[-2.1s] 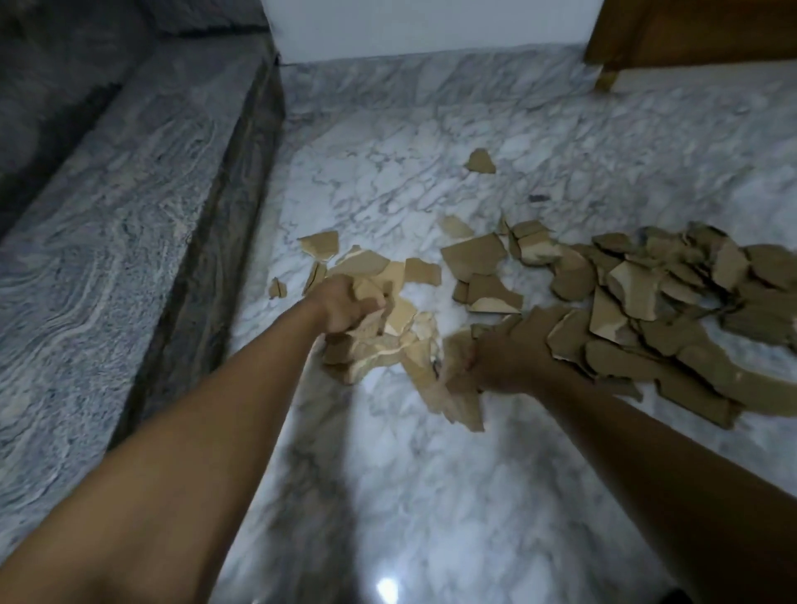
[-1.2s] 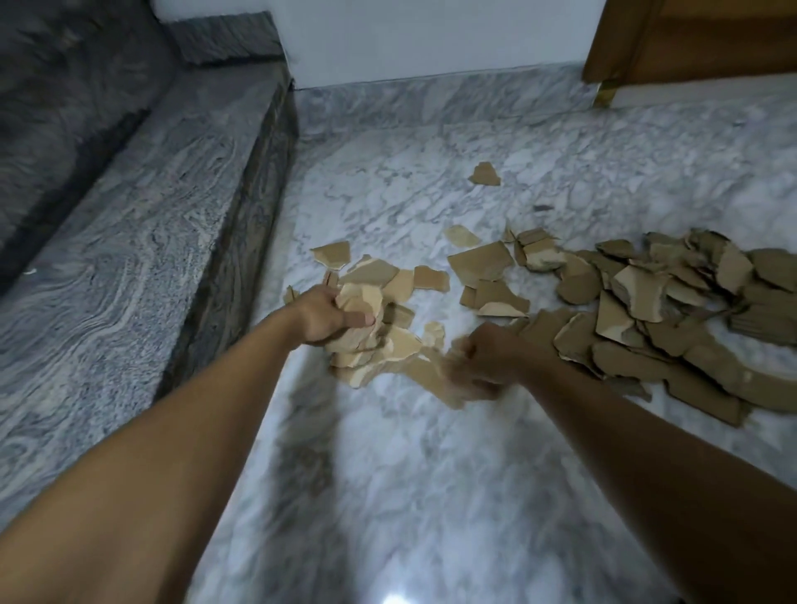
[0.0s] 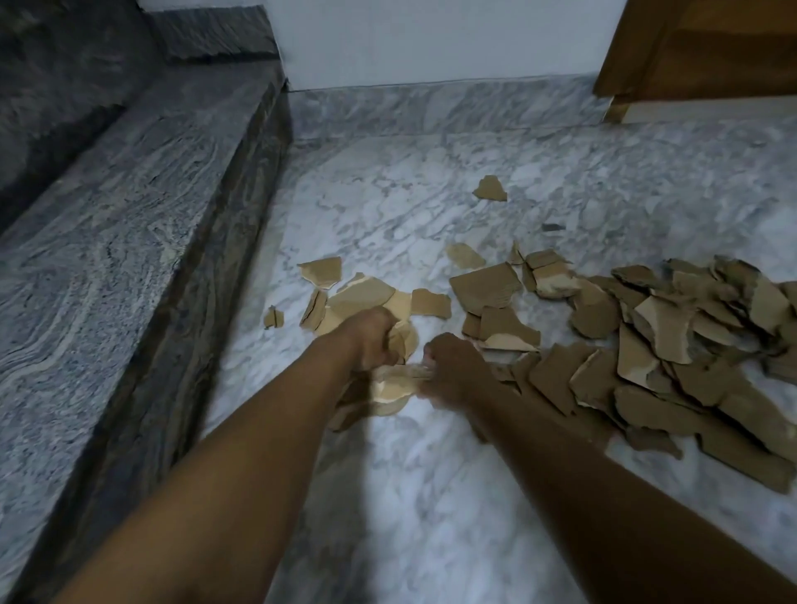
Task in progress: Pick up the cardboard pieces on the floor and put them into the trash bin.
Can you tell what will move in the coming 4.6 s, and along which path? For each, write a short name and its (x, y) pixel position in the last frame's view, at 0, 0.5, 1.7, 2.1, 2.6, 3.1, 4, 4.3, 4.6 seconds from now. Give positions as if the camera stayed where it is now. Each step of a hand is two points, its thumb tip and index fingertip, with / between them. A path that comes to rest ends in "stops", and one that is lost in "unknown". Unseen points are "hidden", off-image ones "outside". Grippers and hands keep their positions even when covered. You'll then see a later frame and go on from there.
bunch of torn cardboard pieces: (398, 342) (401, 347) (350, 355) (326, 342) (302, 390) (283, 376) (360, 381) (306, 322) (298, 317)
bunch of torn cardboard pieces: (408, 377) (441, 363) (419, 320) (419, 323) (419, 340) (327, 361) (418, 338) (416, 307) (370, 288)
left hand: (397, 362)/(394, 344) (398, 366)/(398, 346) (362, 359)/(336, 346) (337, 337)/(309, 325) (308, 408)/(294, 379) (293, 397)/(269, 374) (365, 410)/(343, 355) (321, 347)/(300, 335) (303, 344)/(289, 317)
right hand: (417, 389)/(427, 370) (444, 381)/(470, 378) (425, 336)/(435, 315) (426, 343)/(436, 315) (414, 352)/(439, 339) (332, 377)/(342, 347) (432, 354)/(437, 333) (400, 323)/(422, 307) (354, 300)/(377, 287)

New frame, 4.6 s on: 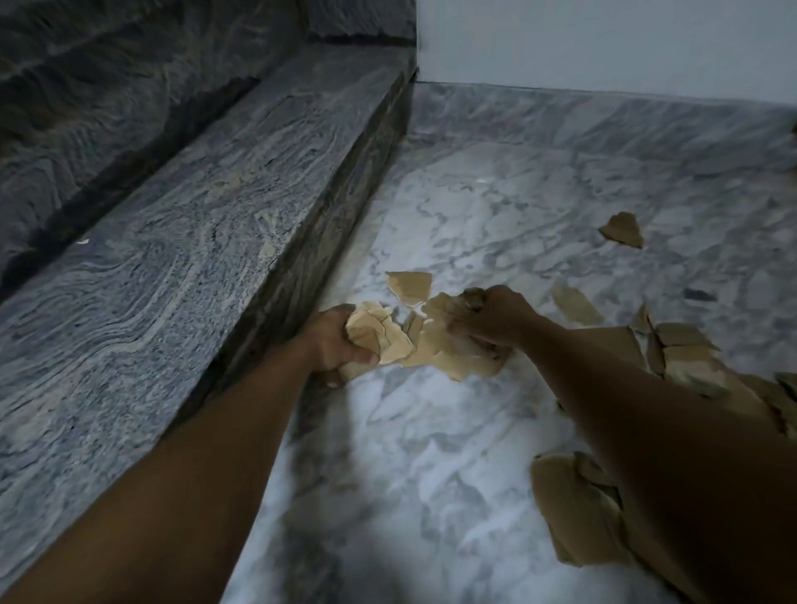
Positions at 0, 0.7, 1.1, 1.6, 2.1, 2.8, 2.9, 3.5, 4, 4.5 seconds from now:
bunch of torn cardboard pieces: (376, 335) (375, 334) (377, 334) (375, 322) (420, 339) (368, 345) (378, 344) (642, 350) (555, 289) (493, 306)
bunch of torn cardboard pieces: (461, 324) (399, 268) (399, 277) (478, 348) (504, 337) (446, 352) (458, 352) (773, 334) (692, 309) (564, 306)
left hand: (376, 367)/(366, 330) (381, 361)/(372, 319) (382, 361)/(379, 320) (388, 340)/(374, 329) (425, 356)/(406, 334) (369, 367)/(347, 362) (382, 365)/(358, 362) (639, 370)/(612, 340) (559, 302)/(544, 269) (498, 332)/(483, 288)
right hand: (442, 335)/(468, 322) (392, 280)/(416, 263) (394, 287)/(411, 260) (472, 363)/(488, 332) (497, 355)/(515, 335) (438, 357)/(476, 329) (450, 363)/(476, 345) (776, 345)/outside (686, 312)/(707, 313) (550, 305)/(571, 301)

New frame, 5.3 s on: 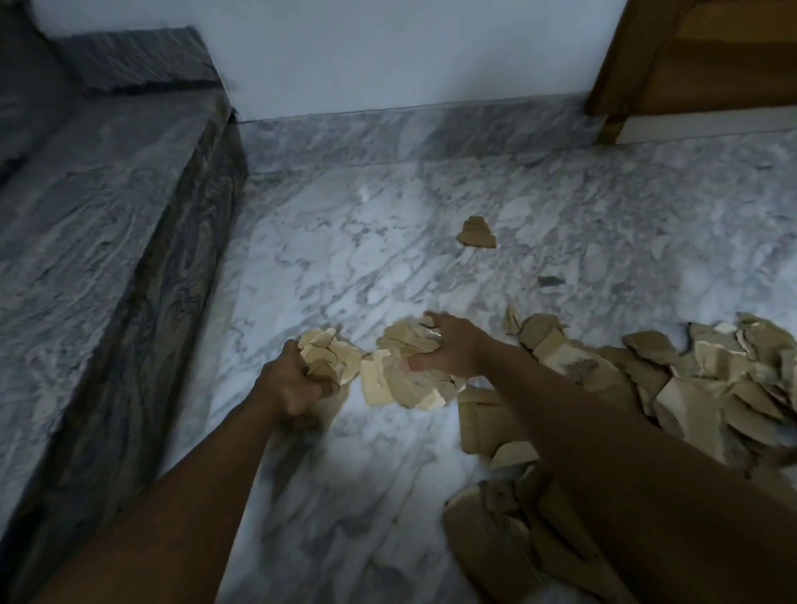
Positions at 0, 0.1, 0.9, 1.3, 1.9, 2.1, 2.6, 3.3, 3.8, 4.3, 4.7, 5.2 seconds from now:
bunch of torn cardboard pieces: (326, 364) (328, 364) (495, 247) (495, 253) (486, 284) (499, 292) (423, 290) (365, 322) (376, 322) (378, 326) (362, 339) (388, 335)
bunch of torn cardboard pieces: (408, 364) (411, 365) (572, 282) (573, 282) (594, 266) (570, 266) (491, 299) (452, 329) (463, 316) (487, 318) (470, 317) (465, 317)
left hand: (338, 384)/(310, 352) (337, 386)/(310, 353) (500, 268)/(486, 239) (506, 268)/(488, 237) (483, 297)/(474, 269) (487, 313)/(487, 276) (441, 303)/(415, 276) (377, 328)/(350, 303) (388, 332)/(360, 300) (390, 335)/(365, 298) (375, 349)/(350, 312) (399, 348)/(378, 308)
right hand: (402, 368)/(421, 320) (408, 367)/(417, 339) (574, 288)/(588, 296) (583, 298)/(603, 298) (587, 279)/(599, 279) (569, 285)/(579, 290) (503, 319)/(521, 303) (483, 350)/(478, 326) (481, 336)/(487, 313) (496, 344)/(505, 332) (479, 342)/(491, 339) (478, 345)/(489, 340)

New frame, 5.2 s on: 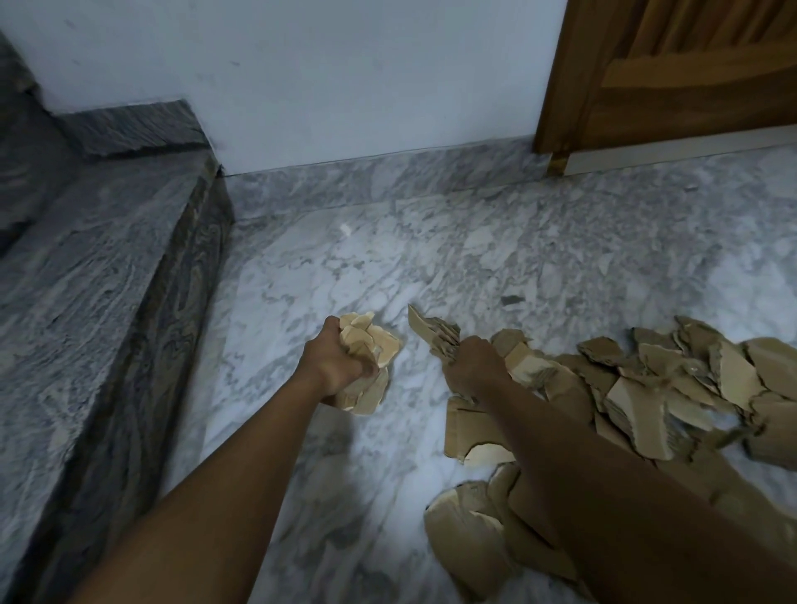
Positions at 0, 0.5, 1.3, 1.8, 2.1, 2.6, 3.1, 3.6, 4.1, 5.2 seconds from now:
bunch of torn cardboard pieces: (366, 356) (368, 346) outside hidden hidden hidden hidden hidden hidden hidden
small stack of cardboard scraps: hidden hidden hidden hidden hidden hidden hidden hidden (523, 570) (480, 561)
stack of large cardboard scraps: hidden hidden hidden hidden hidden hidden hidden hidden (658, 539) (562, 487)
left hand: (376, 366)/(355, 332) (375, 348)/(353, 325) outside unknown
right hand: (449, 360)/(459, 355) (438, 370)/(446, 373) unknown

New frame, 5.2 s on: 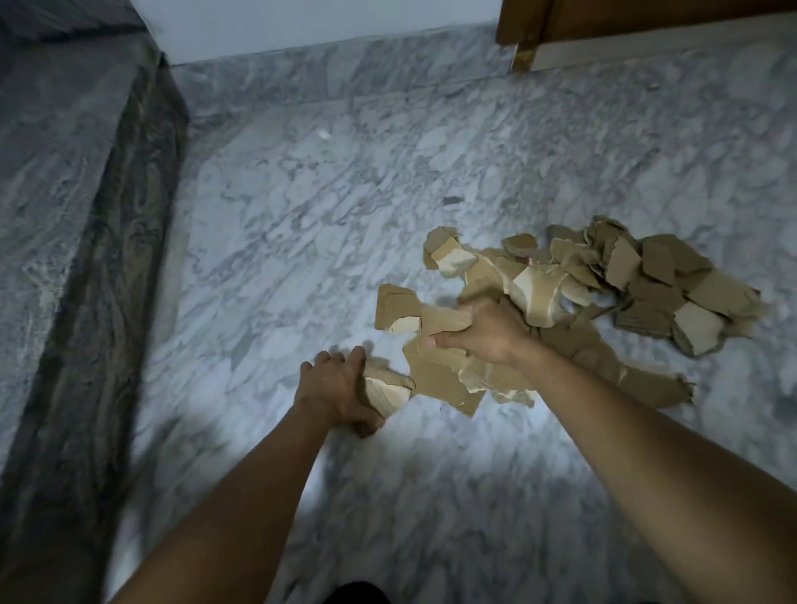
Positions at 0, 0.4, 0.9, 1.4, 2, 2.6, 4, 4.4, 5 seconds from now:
small stack of cardboard scraps: (386, 390) (353, 382) (413, 330) (394, 327) (385, 347) (360, 318) (631, 365) (551, 332) (484, 394)
stack of large cardboard scraps: (448, 339) (429, 370) (471, 359) (479, 333) (471, 348) (419, 380) (720, 369) (675, 364) (529, 395)
left hand: (378, 420)/(356, 364) (358, 382)/(351, 349) (418, 341)/(410, 316) (406, 333)/(388, 313) (387, 357)/(382, 329) (365, 327)/(345, 312) (617, 381)/(599, 361) (540, 344)/(520, 316) (476, 409)/(465, 388)
right hand: (427, 345)/(442, 322) (435, 406)/(438, 377) (464, 378)/(470, 366) (466, 338)/(474, 304) (457, 329)/(464, 320) (405, 374)/(388, 332) (733, 375)/(738, 377) (650, 368)/(668, 358) (552, 397)/(540, 396)

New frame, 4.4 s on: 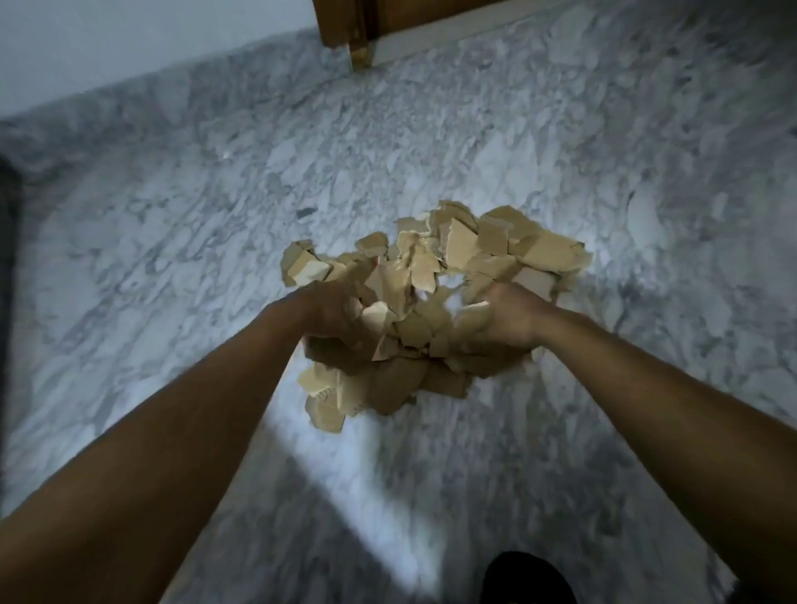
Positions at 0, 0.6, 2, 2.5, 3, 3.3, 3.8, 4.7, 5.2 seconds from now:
small stack of cardboard scraps: (364, 334) (315, 407) (234, 386) (248, 408) (255, 404) (252, 405) (211, 393) (265, 394) (285, 384)
stack of large cardboard scraps: (479, 336) (380, 391) (388, 332) (324, 384) (323, 392) (301, 350) (274, 298) (376, 368) (380, 388)
left hand: (365, 345)/(352, 320) (320, 420)/(305, 403) (242, 390)/(233, 373) (255, 403)/(231, 423) (251, 408)/(245, 414) (254, 411)/(245, 412) (218, 400)/(207, 396) (248, 408)/(252, 395) (276, 392)/(272, 386)
right hand: (459, 346)/(474, 332) (399, 388)/(391, 389) (376, 351)/(388, 314) (334, 387)/(335, 365) (322, 397)/(317, 358) (288, 353)/(302, 302) (255, 305)/(286, 284) (375, 381)/(375, 358) (374, 391)/(370, 372)

